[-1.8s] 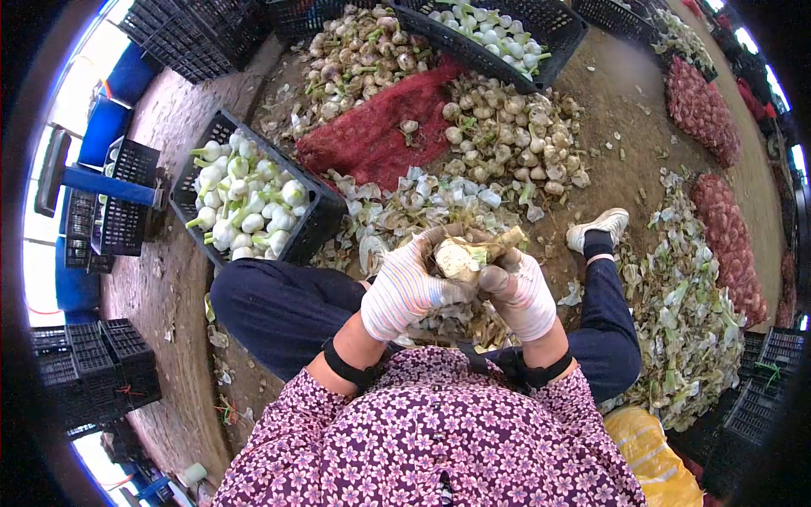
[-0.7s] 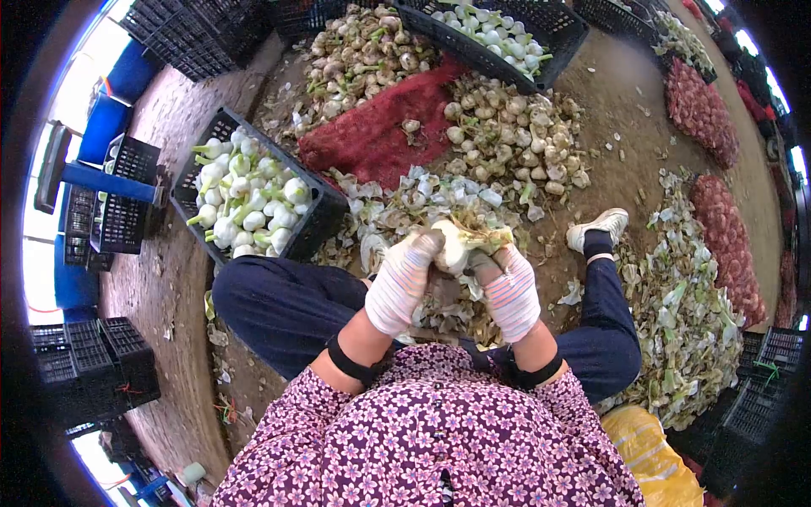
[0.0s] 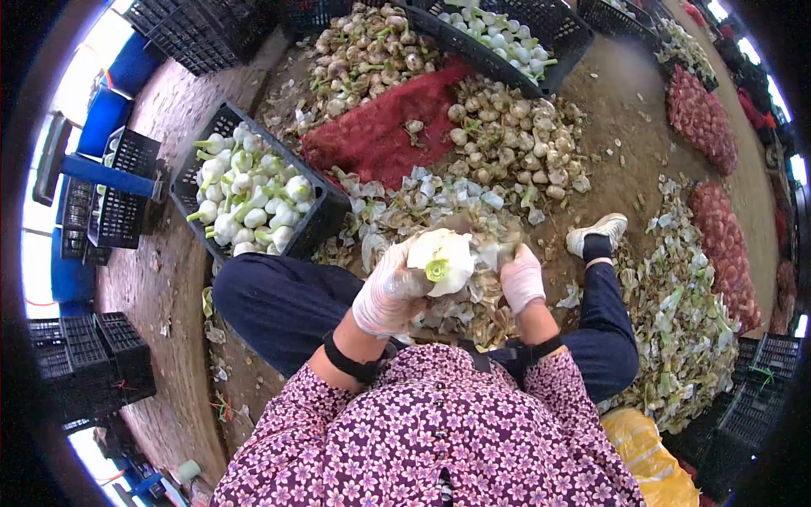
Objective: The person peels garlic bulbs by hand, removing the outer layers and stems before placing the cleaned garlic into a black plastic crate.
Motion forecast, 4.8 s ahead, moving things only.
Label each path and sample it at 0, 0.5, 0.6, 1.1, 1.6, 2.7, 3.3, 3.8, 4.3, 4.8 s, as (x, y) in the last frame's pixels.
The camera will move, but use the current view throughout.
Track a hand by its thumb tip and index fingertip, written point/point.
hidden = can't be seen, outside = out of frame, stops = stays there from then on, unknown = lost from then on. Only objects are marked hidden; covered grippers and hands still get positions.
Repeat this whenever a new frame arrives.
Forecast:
garlic bulb: (442, 259) (458, 264) (457, 269) (457, 276) (457, 276) (468, 272) (469, 261) (468, 249) (476, 258) (462, 255)
left hand: (419, 279)/(461, 234) (462, 296)/(471, 254) (469, 300)/(464, 254) (469, 309)/(471, 271) (471, 302)/(472, 272) (473, 308)/(467, 250) (444, 235)/(453, 246) (445, 252)/(443, 218) (413, 226)/(420, 220) (435, 237)/(438, 240)
right hand: (502, 263)/(504, 246) (482, 278)/(479, 259) (485, 277)/(481, 259) (482, 290)/(479, 270) (480, 297)/(477, 277) (509, 250)/(523, 223) (475, 281)/(479, 238) (487, 268)/(469, 240) (496, 270)/(461, 256) (481, 263)/(464, 252)

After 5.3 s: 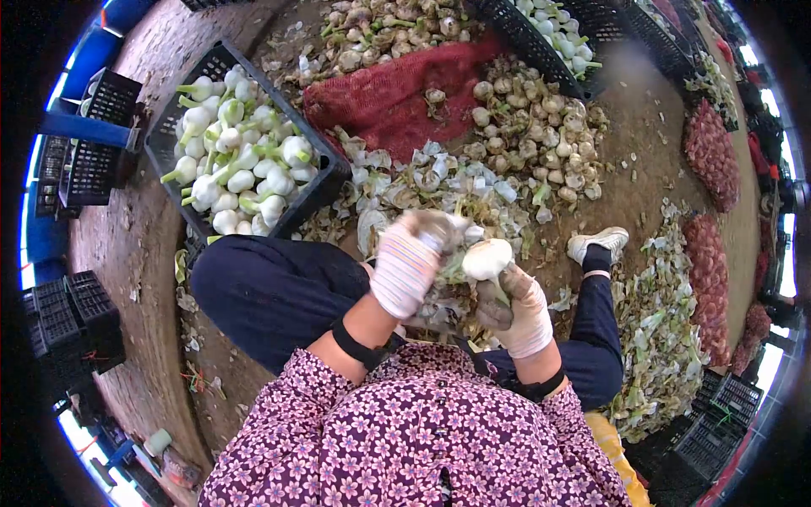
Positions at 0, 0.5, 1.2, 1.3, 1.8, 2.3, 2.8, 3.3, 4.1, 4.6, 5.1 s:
garlic bulb: (487, 260) (213, 118) hidden hidden hidden hidden hidden hidden hidden hidden hidden
garlic bulb: hidden hidden (464, 186) (466, 212) (497, 265) (510, 307) (509, 317) (503, 313) (513, 323) (516, 308) (503, 302)
left hand: (445, 226)/(446, 229) (424, 215)/(431, 219) (458, 218)/(450, 165) (475, 237)/(466, 187) (505, 302)/(503, 232) (514, 337)/(523, 271) (515, 343)/(521, 273) (502, 328)/(515, 287) (515, 356)/(520, 292) (518, 339)/(531, 286) (478, 300)/(478, 286)
right hand: (509, 268)/(490, 252) (429, 181)/(426, 147) (495, 197)/(485, 185) (495, 210)/(484, 210) (506, 277)/(503, 245) (529, 339)/(521, 280) (531, 336)/(516, 305) (519, 329)/(517, 299) (542, 304)/(536, 291) (522, 324)/(516, 280) (512, 319)/(517, 283)

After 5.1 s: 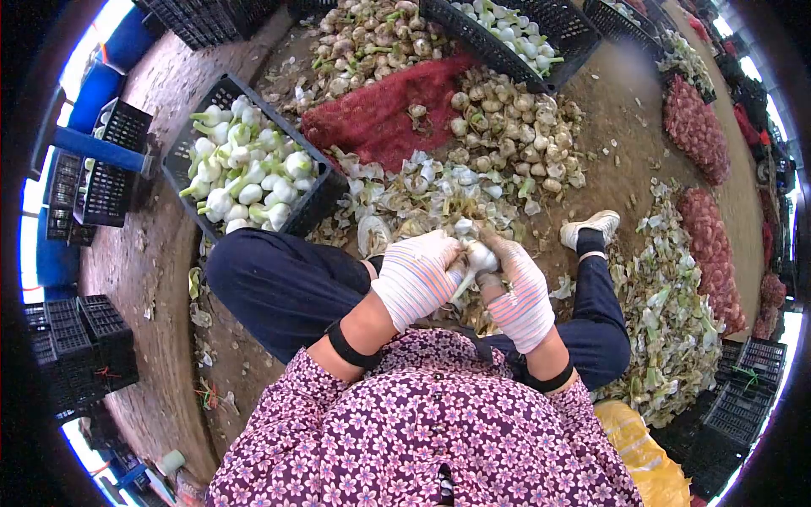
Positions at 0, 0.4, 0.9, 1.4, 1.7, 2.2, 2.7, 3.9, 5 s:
garlic bulb: (480, 257) (482, 259) (473, 247) (491, 231) (528, 84) hidden hidden hidden hidden
garlic bulb: hidden hidden hidden hidden hidden hidden (459, 206) (489, 240) (483, 241)
left hand: (458, 259)/(457, 249) (465, 269)/(465, 253) (441, 229)/(447, 228) (391, 193)/(397, 194) (443, 211)/(447, 212) (450, 207)/(450, 208) (474, 219)/(464, 195) (479, 263)/(496, 213) (482, 272)/(484, 214)
right hand: (492, 273)/(487, 234) (492, 274)/(486, 237) (483, 272)/(482, 226) (495, 252)/(483, 225) (555, 126)/(536, 114) (481, 170)/(479, 167) (482, 208)/(478, 200) (507, 241)/(491, 231) (506, 240)/(503, 211)

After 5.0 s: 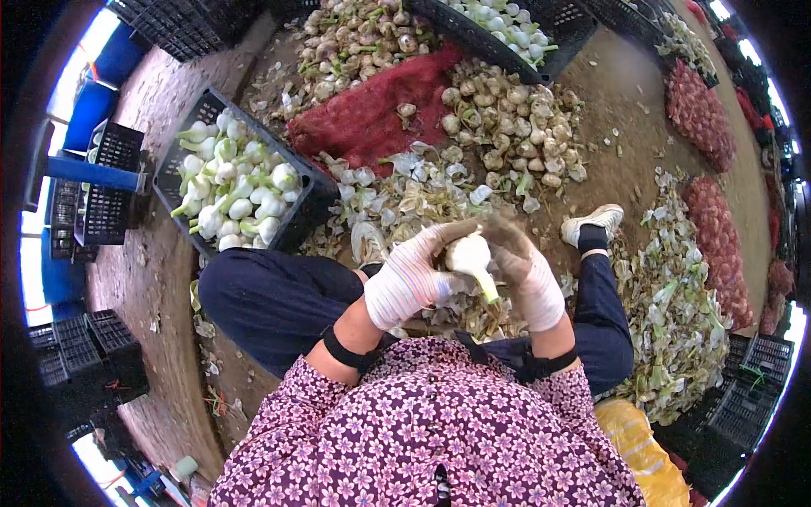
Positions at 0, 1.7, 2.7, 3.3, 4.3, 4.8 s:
garlic bulb: (469, 255) (214, 170) hidden hidden hidden hidden
garlic bulb: hidden hidden (448, 222) (467, 274) (472, 312) (466, 307)
left hand: (467, 290)/(469, 227) (410, 210)/(413, 211) (461, 239)/(456, 199) (480, 305)/(493, 239) (476, 336)/(500, 273) (476, 337)/(473, 258)
right hand: (494, 253)/(492, 220) (402, 163)/(403, 132) (465, 208)/(459, 204) (485, 284)/(473, 247) (493, 328)/(479, 284) (486, 314)/(477, 289)

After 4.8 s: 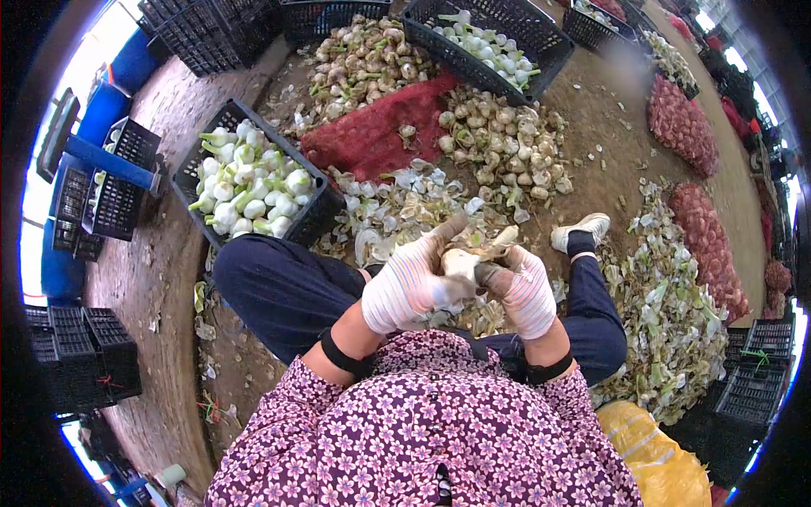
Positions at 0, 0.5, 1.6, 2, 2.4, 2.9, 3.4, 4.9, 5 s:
garlic bulb: (461, 265) (455, 253) (455, 244) (440, 217) (448, 225) (470, 228) (514, 77) hidden hidden
left hand: (471, 287)/(466, 226) (465, 275)/(462, 231) (446, 256)/(441, 249) (427, 232)/(425, 229) (436, 244)/(432, 234) (392, 195)/(395, 201) (437, 213)/(434, 219) (457, 244)/(462, 197) (460, 247)/(465, 200)
right hand: (479, 270)/(470, 251) (482, 269)/(481, 251) (471, 253)/(467, 224) (494, 249)/(504, 217) (458, 249)/(462, 214) (476, 232)/(465, 221) (514, 129)/(513, 110) (467, 218)/(458, 210) (468, 226)/(460, 216)

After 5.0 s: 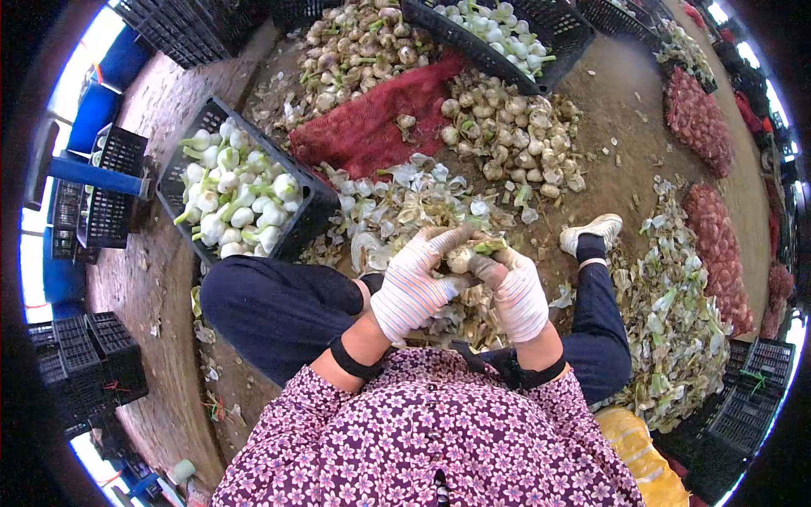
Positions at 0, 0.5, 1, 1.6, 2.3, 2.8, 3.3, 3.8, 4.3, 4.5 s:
garlic bulb: (461, 259) (462, 263) (467, 281) (472, 262) (465, 242) (510, 133) hidden hidden hidden hidden
garlic bulb: hidden hidden hidden hidden hidden hidden hidden (454, 221) (471, 233) (466, 244)
left hand: (460, 283)/(468, 230) (470, 272)/(463, 242) (468, 311)/(476, 252) (422, 239)/(423, 227) (452, 239)/(450, 217) (419, 214)/(422, 214) (442, 223)/(443, 226) (458, 225)/(448, 210) (474, 255)/(469, 212) (468, 266)/(470, 219)
right hand: (470, 264)/(462, 247) (484, 273)/(485, 252) (499, 252)/(515, 226) (475, 288)/(477, 243) (476, 258)/(469, 231) (536, 166)/(519, 151) (517, 198)/(519, 197) (476, 226)/(470, 209) (482, 225)/(474, 218) (482, 241)/(472, 229)

